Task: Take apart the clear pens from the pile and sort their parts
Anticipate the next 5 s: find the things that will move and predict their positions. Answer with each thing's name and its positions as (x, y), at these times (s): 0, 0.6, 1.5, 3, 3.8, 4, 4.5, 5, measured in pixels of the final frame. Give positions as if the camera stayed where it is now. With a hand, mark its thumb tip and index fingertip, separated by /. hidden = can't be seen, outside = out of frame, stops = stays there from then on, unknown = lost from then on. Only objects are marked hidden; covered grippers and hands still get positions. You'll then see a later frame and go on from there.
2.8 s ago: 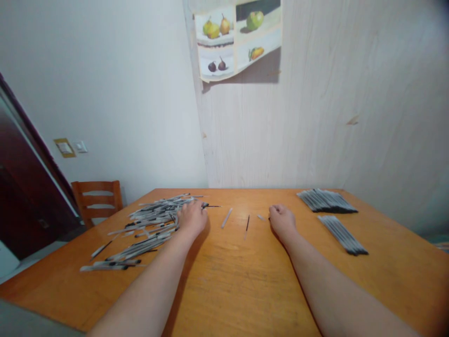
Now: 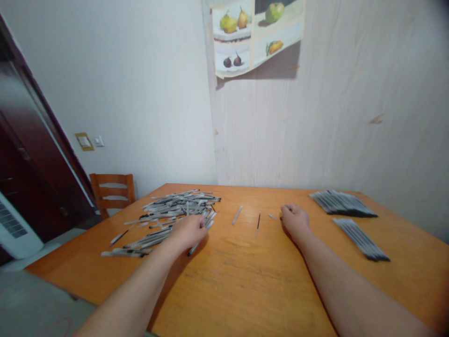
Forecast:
clear pen barrel: hidden (207, 234) (242, 203) (238, 202) stops
small clear pen cap: hidden (216, 225) (236, 182) (225, 190) (225, 189) (225, 189) (223, 191) (223, 193)
left hand: (202, 230)/(202, 232) (202, 239)/(201, 242) (244, 205)/(246, 209) (247, 204)/(245, 209) stops
right hand: (284, 208)/(280, 212) (284, 208)/(281, 213) (272, 204)/(270, 212) (252, 219)/(255, 224) (254, 218)/(251, 226) (251, 222)/(255, 225) stops

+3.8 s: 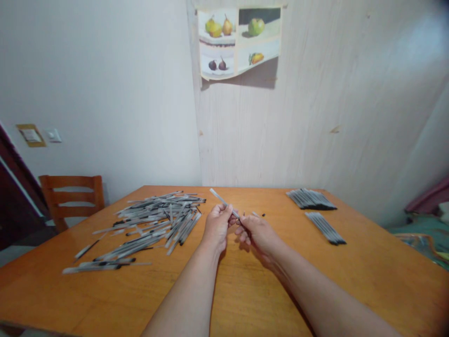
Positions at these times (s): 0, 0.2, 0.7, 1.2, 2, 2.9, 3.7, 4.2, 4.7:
clear pen barrel: (224, 202) (224, 203) (222, 205) (223, 205) (217, 210) (215, 209) (220, 208) (208, 207) (205, 210)
black ink refill: hidden hidden hidden hidden hidden hidden (236, 220) (232, 218) (242, 212)
black pen tip: hidden hidden hidden hidden (269, 212) (262, 219) stops
small clear pen cap: (212, 190) (212, 190) (210, 193) (209, 194) hidden hidden (206, 200) (193, 201) (203, 200)
left hand: (233, 206)/(231, 209) (233, 206)/(231, 210) (230, 206)/(229, 210) (231, 207)/(229, 211) (219, 205)/(219, 209) (221, 206)/(221, 210) (229, 207)/(228, 212) (217, 206)/(217, 209) (204, 204)/(207, 208)
right hand: (240, 217)/(238, 225) (238, 220)/(241, 224) (238, 221)/(241, 223) (238, 222)/(243, 223) (270, 213)/(269, 215) (270, 214)/(269, 220) (240, 222)/(241, 227) (247, 225)/(248, 230) (256, 221)/(258, 226)

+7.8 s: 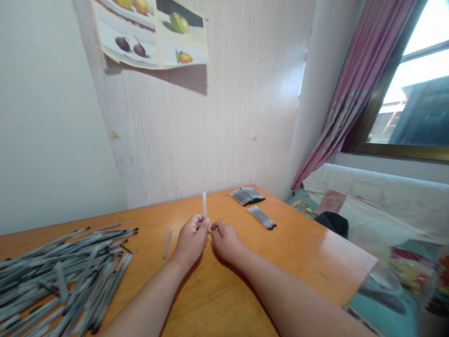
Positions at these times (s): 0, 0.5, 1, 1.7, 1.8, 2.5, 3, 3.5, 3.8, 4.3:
clear pen barrel: (205, 210) (219, 220) stops
small clear pen cap: (204, 196) (225, 208) hidden hidden hidden hidden hidden hidden hidden hidden
left hand: (211, 220)/(211, 224) (215, 234)/(217, 234) (217, 237)/(217, 241) (218, 233)/(219, 240) (218, 232)/(219, 240) (217, 231)/(217, 236) (214, 227)/(217, 238) (216, 230)/(216, 235) (215, 228)/(216, 236) (211, 223)/(219, 235)
right hand: (216, 232)/(211, 231) (229, 204)/(225, 216) (226, 206)/(223, 217) (229, 205)/(224, 215) stops

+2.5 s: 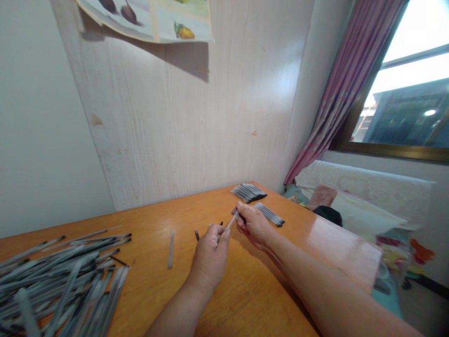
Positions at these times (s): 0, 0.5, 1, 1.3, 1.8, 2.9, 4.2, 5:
clear pen barrel: (230, 224) (231, 223) (229, 223) (231, 222) (232, 222) (223, 230) (215, 227) (220, 229)
small clear pen cap: hidden hidden hidden hidden hidden (208, 207) (207, 218) (208, 212)
left hand: (231, 231)/(230, 237) (228, 228)/(231, 239) (230, 231)/(229, 236) (230, 228)/(230, 237) (226, 223)/(233, 236) (214, 216)/(219, 214) (209, 211)/(207, 216) (208, 210)/(213, 211)
right hand: (240, 202)/(234, 214) (240, 202)/(235, 213) (239, 203)/(234, 214) (240, 202)/(234, 213) (242, 202)/(235, 211) (223, 223)/(221, 238) (216, 224)/(215, 240) (223, 219)/(235, 247)

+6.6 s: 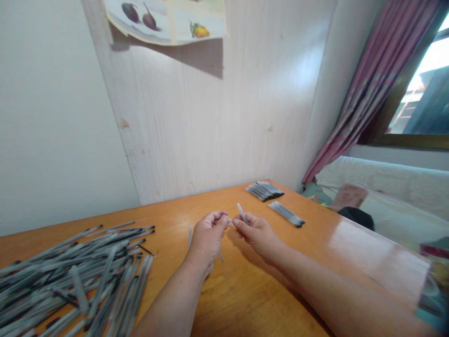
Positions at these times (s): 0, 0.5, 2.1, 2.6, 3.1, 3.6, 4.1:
clear pen barrel: (243, 215) (247, 217) (238, 210) (212, 228) (189, 243) (191, 242) (187, 248)
small clear pen cap: (229, 221) (239, 222) hidden (238, 226) stops
left hand: (230, 218)/(229, 214) (204, 212)/(202, 209) (233, 226)/(234, 222) unknown
right hand: (235, 221)/(237, 228) (244, 224)/(248, 229) (247, 208)/(238, 215) (253, 206)/(250, 215) (254, 208)/(250, 214) (246, 220)/(245, 224) (245, 221)/(237, 219)

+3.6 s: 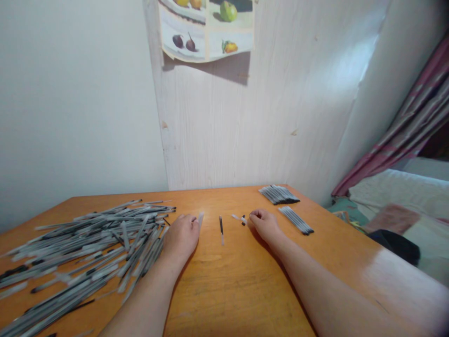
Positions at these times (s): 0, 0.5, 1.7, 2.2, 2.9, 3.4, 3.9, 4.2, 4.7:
small clear pen cap: (243, 220) (244, 221) hidden hidden hidden (233, 208) stops
right hand: (252, 217)/(251, 221) (252, 217)/(245, 215) (244, 211)/(248, 214) (237, 210)/(239, 213) (234, 214)/(237, 215) (242, 206)/(242, 209) (248, 220)/(246, 223) (244, 223)/(245, 225) (243, 219)/(245, 222)

